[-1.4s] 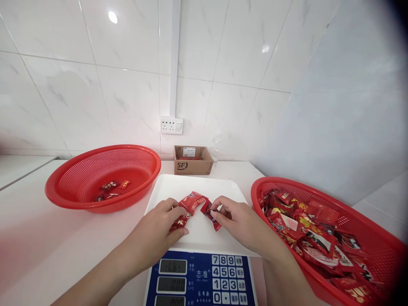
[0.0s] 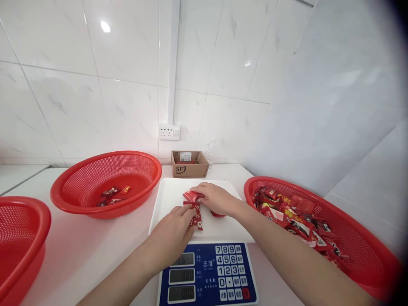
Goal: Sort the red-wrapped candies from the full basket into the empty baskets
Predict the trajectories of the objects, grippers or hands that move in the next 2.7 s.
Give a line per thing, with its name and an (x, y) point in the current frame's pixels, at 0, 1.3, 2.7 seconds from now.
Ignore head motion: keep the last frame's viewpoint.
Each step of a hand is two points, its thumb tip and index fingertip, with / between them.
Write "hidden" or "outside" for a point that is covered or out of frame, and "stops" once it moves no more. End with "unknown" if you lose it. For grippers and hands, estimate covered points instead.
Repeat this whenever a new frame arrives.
red and black candy packet: (217, 213) (211, 204) hidden
left hand: (194, 224)/(202, 217) (200, 232)/(200, 216) (189, 226)/(194, 229)
right hand: (200, 198)/(190, 193) (211, 208)/(202, 198) (198, 214)/(187, 210)

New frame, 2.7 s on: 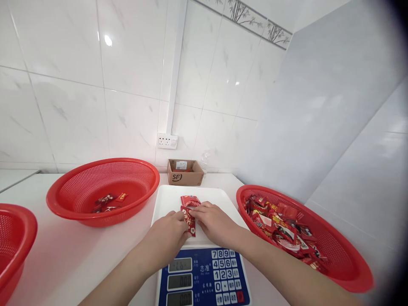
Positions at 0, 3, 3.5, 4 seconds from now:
left hand: (188, 230)/(193, 234) (190, 232)/(194, 223) (191, 234)/(195, 224) (189, 231)/(197, 227)

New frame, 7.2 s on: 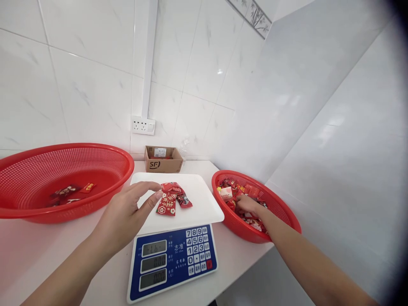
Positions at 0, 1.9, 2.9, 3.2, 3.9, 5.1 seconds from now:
red and white candy packet: hidden hidden (187, 198) (186, 197) (183, 205) (181, 205)
left hand: (162, 192)/(161, 191) (162, 194)/(161, 192) (159, 195)/(161, 192) (159, 196)/(162, 192) (161, 198)/(163, 194) (173, 224)/(173, 219)

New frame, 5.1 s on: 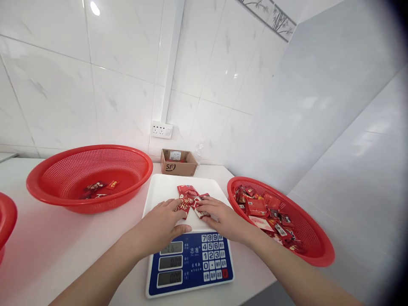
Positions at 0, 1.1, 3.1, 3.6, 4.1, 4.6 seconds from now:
left hand: (191, 226)/(190, 221) (191, 225)/(190, 217) (184, 200)/(183, 196) (183, 200)/(182, 196) (183, 202)/(184, 199) (193, 221)/(197, 202)
right hand: (202, 217)/(193, 212) (206, 209)/(199, 201) unknown

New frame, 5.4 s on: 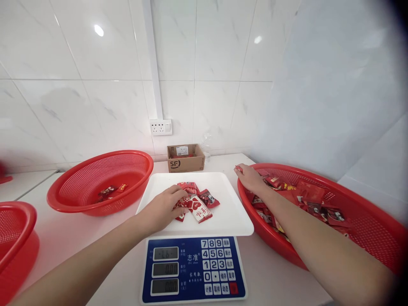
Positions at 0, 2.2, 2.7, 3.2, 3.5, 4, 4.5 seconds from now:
red candy packet with gold flower print: (180, 209) (180, 209) (180, 209) (180, 209) (180, 209) (177, 206) (139, 172)
large red plastic basket: (101, 183) (65, 204) (33, 218) outside stops
red plastic basket with white sticker: (14, 244) (14, 244) (14, 244) (75, 200) (100, 182) (104, 181) (104, 181)
left hand: (186, 206)/(191, 199) (19, 202)/(19, 194) unknown

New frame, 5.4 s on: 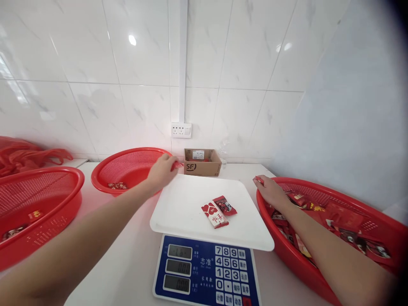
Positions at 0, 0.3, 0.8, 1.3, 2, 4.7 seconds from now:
bright red candy packet: (178, 165) (121, 186) stops
small red candy: (259, 180) (258, 180) (260, 181) (260, 180) (259, 181) (189, 200)
left hand: (177, 169)/(180, 163) (205, 201)/(204, 190) (192, 196)/(205, 189) (220, 204)/(220, 188) (161, 171)/(165, 168) (169, 185)/(173, 178)
right hand: (255, 179)/(254, 183) (255, 179)/(253, 183) (255, 179)/(253, 183) (255, 179)/(253, 182) (255, 180)/(253, 182) (268, 210)/(274, 215)

